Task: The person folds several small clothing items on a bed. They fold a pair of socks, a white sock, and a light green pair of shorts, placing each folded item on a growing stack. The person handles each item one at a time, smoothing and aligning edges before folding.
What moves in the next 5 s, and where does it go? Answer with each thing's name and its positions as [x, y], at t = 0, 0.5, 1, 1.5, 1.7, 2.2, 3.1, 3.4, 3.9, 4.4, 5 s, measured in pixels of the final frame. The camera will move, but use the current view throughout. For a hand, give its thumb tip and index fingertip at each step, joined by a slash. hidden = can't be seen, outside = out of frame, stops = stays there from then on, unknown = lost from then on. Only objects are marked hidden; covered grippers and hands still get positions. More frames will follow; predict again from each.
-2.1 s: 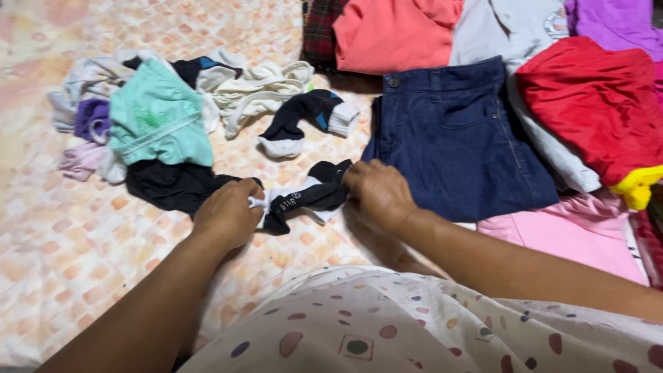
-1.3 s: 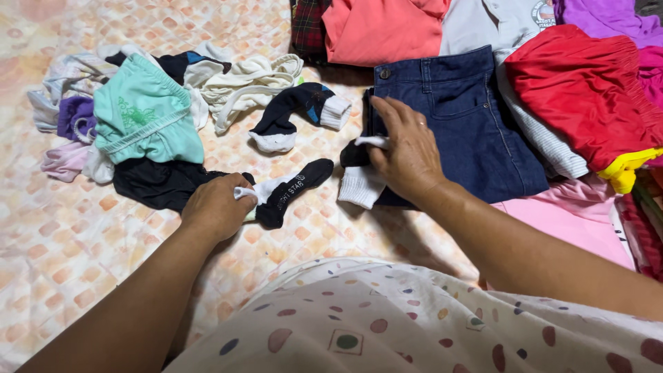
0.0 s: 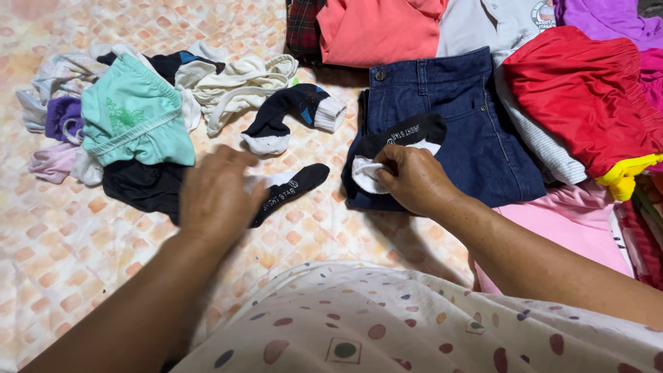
black and white ankle sock: [285, 191] [295, 164] [338, 172] [309, 202] [308, 179] [316, 178] [324, 193] [321, 195] [317, 198] [317, 205] [329, 176]
black and white ankle sock: [394, 145] [389, 142] [413, 152] [339, 158] [345, 172] [360, 183] [358, 208] [345, 221] [315, 223] [322, 223] [343, 199]
left hand: [262, 187]/[254, 165] [290, 146]/[299, 137] [338, 164]/[327, 143] [322, 171]/[317, 165] [311, 167]/[301, 158] [320, 207]/[302, 169] [332, 187]/[324, 155] [311, 182]/[307, 158] [324, 186]/[324, 166] [312, 201]/[304, 208] [282, 162]/[285, 159]
right hand: [376, 175]/[378, 169] [370, 166]/[375, 167] [350, 163]/[337, 158] [344, 160]/[343, 157] [325, 179]/[327, 182] [354, 144]/[346, 150] [335, 161]/[331, 167] [322, 167]/[320, 175] [327, 152]/[324, 160] [312, 170]/[310, 171] [326, 188]/[316, 160]

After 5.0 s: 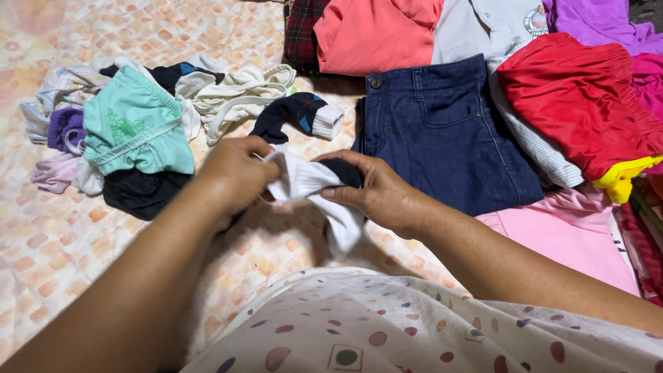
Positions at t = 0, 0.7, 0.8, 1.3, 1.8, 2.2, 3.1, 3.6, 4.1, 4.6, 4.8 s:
black and white ankle sock: [323, 184] [302, 151] [271, 108] [251, 26] stops
black and white ankle sock: [337, 207] [297, 151] [266, 108] [254, 30] stops
navy argyle sock: [289, 110] [289, 110] [289, 110] [289, 110] [289, 110] [267, 111] [299, 149] [308, 198] [393, 107] [380, 125] [380, 125]
navy argyle sock: [173, 75] [173, 75] [173, 75] [173, 75] [185, 63] [148, 47] [231, 154] [236, 196] [236, 196] [263, 180] [292, 177]
left hand: [277, 171]/[280, 168] [251, 134]/[255, 140] [223, 87]/[229, 96] [220, 35]/[207, 29] [189, 96]/[188, 90] [127, 44]/[122, 41] [303, 175]/[303, 158] [328, 179]/[335, 181] [223, 164]/[217, 163] [267, 155]/[267, 159] [287, 138]/[288, 148]
right hand: [319, 196]/[310, 169] [365, 190]/[364, 195] [376, 180]/[377, 188] [387, 174]/[387, 182] [360, 154]/[366, 163] [337, 139]/[303, 109] [331, 128]/[330, 123] [353, 141]/[344, 147] [460, 104]/[451, 87] [350, 171]/[354, 147] [313, 187]/[315, 176]

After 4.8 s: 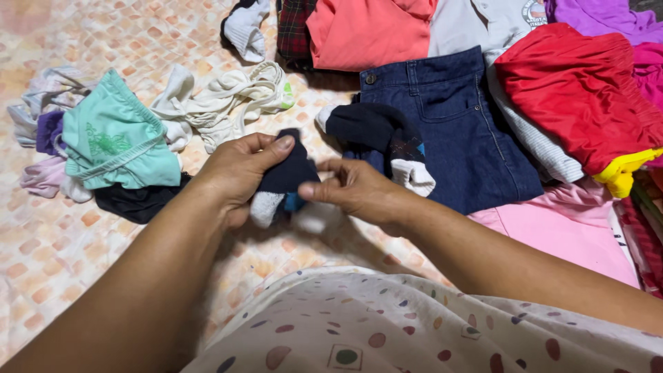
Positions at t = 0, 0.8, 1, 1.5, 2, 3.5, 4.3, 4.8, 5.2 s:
navy argyle sock: [375, 128] [375, 128] [375, 128] [375, 128] [375, 128] [381, 130] [336, 135] [326, 153] [323, 153]
navy argyle sock: [287, 181] [286, 167] [289, 167] [318, 184] [311, 179] [291, 183] [323, 174] [310, 169] [312, 182]
left hand: [281, 141]/[282, 151] [262, 124]/[275, 121] [268, 133]/[276, 113] [291, 167]/[302, 141] [305, 163]/[312, 153] [299, 193]/[289, 173] [329, 171]/[324, 155] [319, 163]/[305, 147] [325, 180]/[313, 164]
right hand: [308, 190]/[311, 179] [331, 179]/[315, 188] [337, 183]/[316, 192] [332, 183]/[322, 165] [328, 190]/[315, 175] [417, 171]/[413, 163] [344, 158]/[340, 164] [340, 150]/[333, 160] [332, 157]/[327, 160]

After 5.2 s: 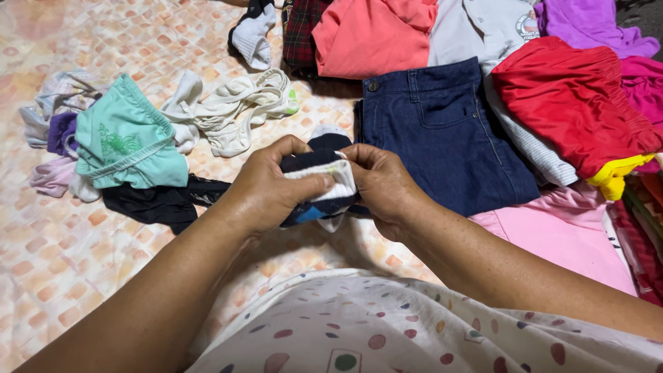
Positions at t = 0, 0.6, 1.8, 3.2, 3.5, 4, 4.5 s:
navy argyle sock: [329, 155] [322, 167] [335, 180] [325, 172] [315, 188] [316, 227] [235, 18]
navy argyle sock: [317, 184] [318, 183] [329, 180] [320, 177] [312, 194] [316, 234] [232, 22]
left hand: [329, 183]/[318, 167] [316, 197]/[313, 156] [311, 176]/[335, 152] [300, 172]/[308, 165] [283, 164]/[302, 161] [304, 202]/[299, 191] [177, 5]/outside
right hand: [336, 161]/[331, 164] [328, 156]/[328, 166] [339, 137]/[335, 143] [309, 195]/[310, 132] [307, 192]/[294, 184] [311, 191]/[298, 185] [350, 170]/[346, 179]

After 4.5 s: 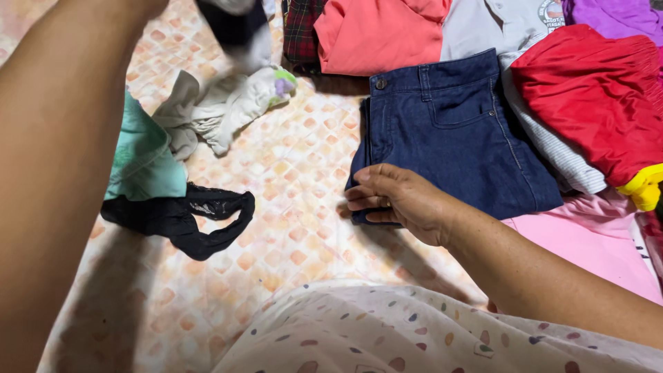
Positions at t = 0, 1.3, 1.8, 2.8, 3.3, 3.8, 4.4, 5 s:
navy argyle sock: [236, 21] [202, 61] stops
navy argyle sock: [233, 25] [198, 59] stops
light green shorts: [143, 155] [213, 194] [243, 200] stops
long white sock: hidden hidden [90, 169] [188, 149] [267, 160] [317, 165] [326, 167] [383, 169]
long white sock: [178, 108] [178, 108] [178, 108] hidden hidden [169, 154] [131, 117] [322, 193]
purple underwear: [49, 154] [49, 154] [49, 154] [97, 156] [83, 175] stops
left hand: [177, 10]/[155, 1] [192, 155]/[196, 141] [220, 159]/[227, 148] [229, 175]/[204, 157] [171, 98]/[203, 109] [148, 164]/[115, 157] [116, 68]/[109, 70] [335, 136]/[358, 131]
right hand: [359, 175]/[355, 183] [354, 198]/[347, 197] [353, 200]/[347, 198] [341, 202]/[332, 175] [367, 199]/[355, 194] [405, 164]/[406, 168] stops

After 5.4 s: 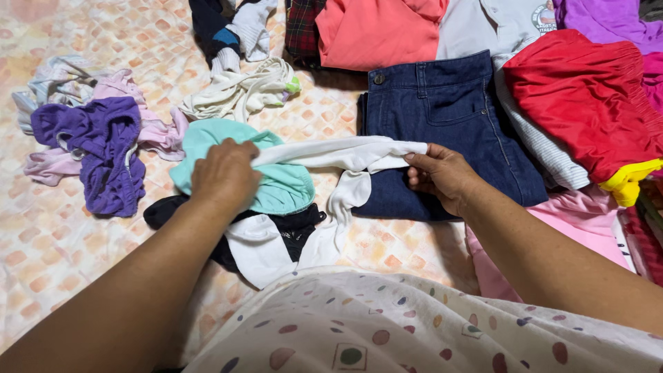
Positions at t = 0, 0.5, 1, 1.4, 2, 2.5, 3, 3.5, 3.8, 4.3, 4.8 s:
long white sock: [337, 153] [334, 107] [341, 156] [354, 162] [354, 162] [354, 162] [354, 162] [354, 162] [346, 159] [342, 153] [334, 145]
long white sock: [306, 254] [306, 254] [299, 254] [264, 149] [322, 149] [261, 104] [149, 130] [245, 200] [240, 219] [264, 212] [264, 212]
left hand: [255, 173]/[256, 149] [210, 105]/[207, 99] [261, 236]/[260, 218] [232, 92]/[234, 74] [298, 90]/[313, 59] [106, 13]/[111, 10] [129, 80]/[130, 43] [190, 134]/[218, 101] [169, 164]/[177, 135] [260, 151]/[257, 156] [221, 118]/[232, 124]
right hand: [408, 156]/[408, 158] [460, 106]/[460, 98] [377, 163]/[374, 150] [316, 212]/[302, 203] [346, 178]/[331, 175] [421, 164]/[410, 159] [375, 184]/[364, 168] [342, 229]/[330, 228] [443, 176]/[417, 155] [432, 175]/[432, 166] [419, 165]/[426, 162]

